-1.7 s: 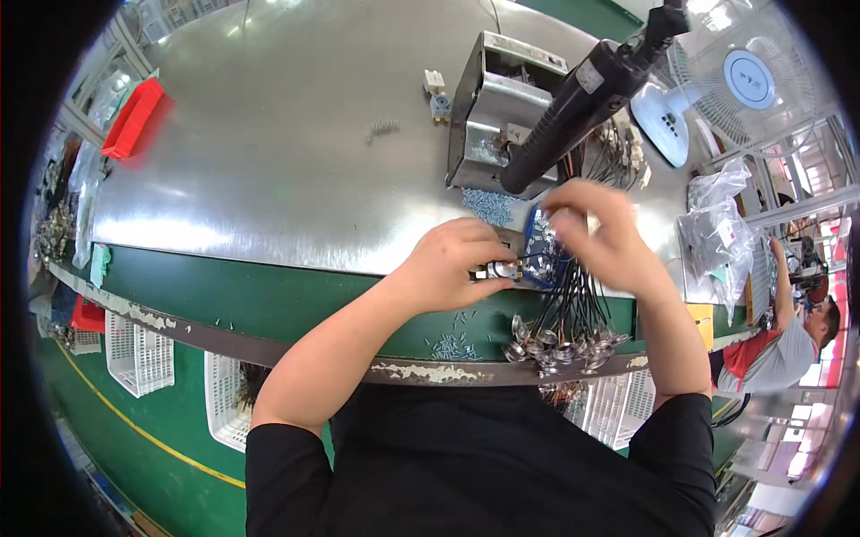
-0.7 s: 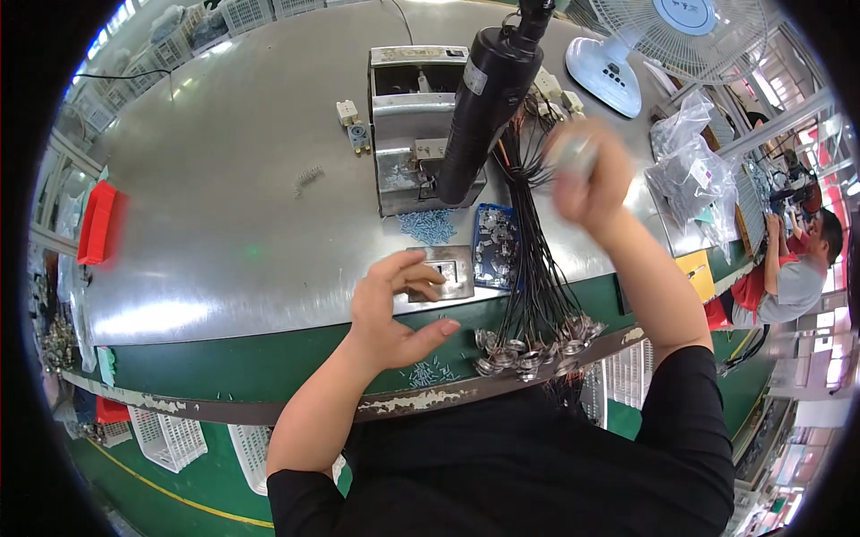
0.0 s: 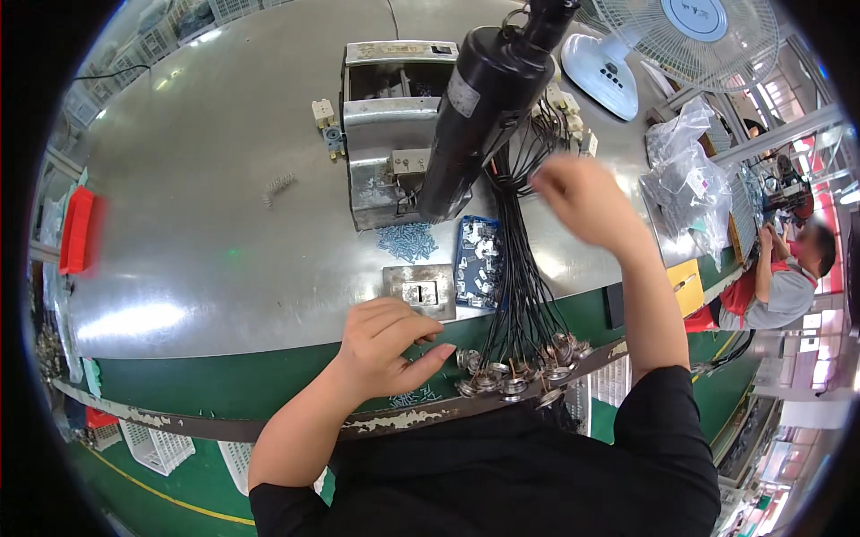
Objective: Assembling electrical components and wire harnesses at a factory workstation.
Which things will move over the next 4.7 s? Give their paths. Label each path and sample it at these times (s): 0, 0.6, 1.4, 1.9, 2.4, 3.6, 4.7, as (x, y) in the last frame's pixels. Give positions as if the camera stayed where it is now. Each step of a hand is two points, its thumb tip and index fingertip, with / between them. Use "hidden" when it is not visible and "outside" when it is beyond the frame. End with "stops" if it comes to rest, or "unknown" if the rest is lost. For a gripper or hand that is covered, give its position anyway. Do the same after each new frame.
round metal sensor capsule with black lead: hidden (429, 340) (412, 332) (417, 310) (375, 310) (387, 300) (404, 332)
left hand: (445, 343)/(437, 331) (448, 339)/(439, 334) (445, 333)/(438, 320) (432, 337)/(427, 288) (350, 278)/(389, 308) (387, 296)/(403, 287) (422, 374)/(395, 326)
right hand: (533, 182)/(549, 186) (526, 231)/(545, 234) (619, 184)/(569, 181) (461, 282)/(456, 269) (443, 294)/(430, 286) (442, 295)/(427, 283) (430, 326)/(435, 314)

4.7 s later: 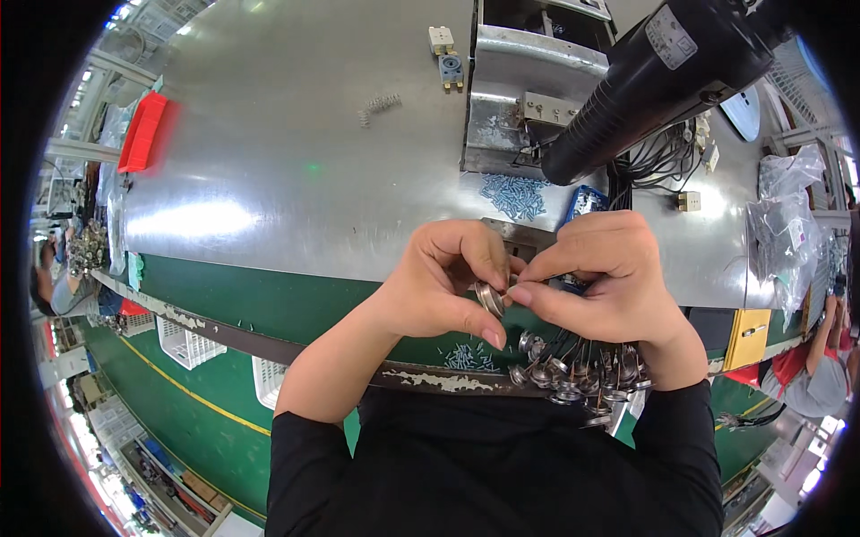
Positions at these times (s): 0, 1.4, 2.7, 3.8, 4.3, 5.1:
round metal sensor capsule with black lead: (490, 299) (500, 245) (543, 253) (509, 247) (502, 246) (621, 230)
white thermostat switch body with gray plate: (441, 40) (441, 40) (441, 40) (375, 143) (408, 231) (521, 259)
left hand: (497, 352)/(481, 289) (511, 256)/(519, 262) (423, 164)/(431, 151) (372, 173)/(384, 121) (372, 243)/(421, 172) (505, 271)/(512, 252)
right hand: (522, 299)/(531, 288) (546, 247)/(523, 231) (578, 264)/(569, 229) (584, 237)/(576, 218) (592, 228)/(588, 220) (620, 222)/(614, 192)

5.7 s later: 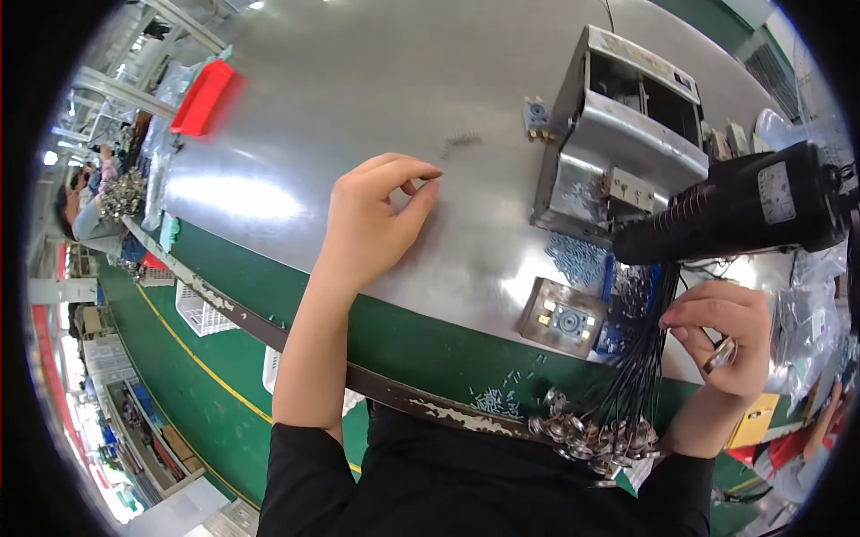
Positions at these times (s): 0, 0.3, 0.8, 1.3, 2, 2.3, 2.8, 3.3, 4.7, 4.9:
round metal sensor capsule with black lead: (722, 354) (696, 346) (605, 331) (582, 336) (650, 340) (663, 322) (620, 327) (569, 301) (567, 316) (567, 316)
small cluster of coil springs: (462, 141) (449, 137) (480, 197) (479, 251) stops
left hand: (429, 193)/(432, 174) (440, 153)/(428, 128) (453, 207)/(452, 172) (446, 160)/(438, 124) (548, 282)/(570, 264) (562, 331)/(570, 312) (560, 330)/(562, 308) (574, 323)/(584, 275) (563, 338)/(574, 308) (565, 337)/(577, 307)
right hand: (675, 335)/(671, 320) (677, 340)/(673, 317) (656, 345)/(639, 328) (633, 351)/(615, 338) (670, 378)/(662, 345) (683, 357)/(670, 328) (660, 349)/(647, 328) (619, 322)/(614, 303) (604, 317)/(604, 310) (605, 320)/(604, 312)

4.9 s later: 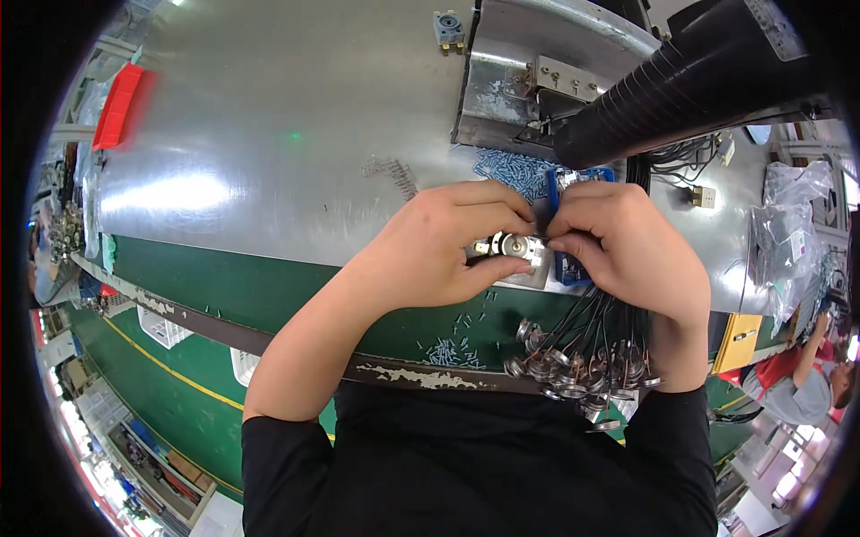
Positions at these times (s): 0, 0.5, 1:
right hand: (562, 245)/(559, 236) (580, 222)/(559, 211) (553, 238)/(556, 214)

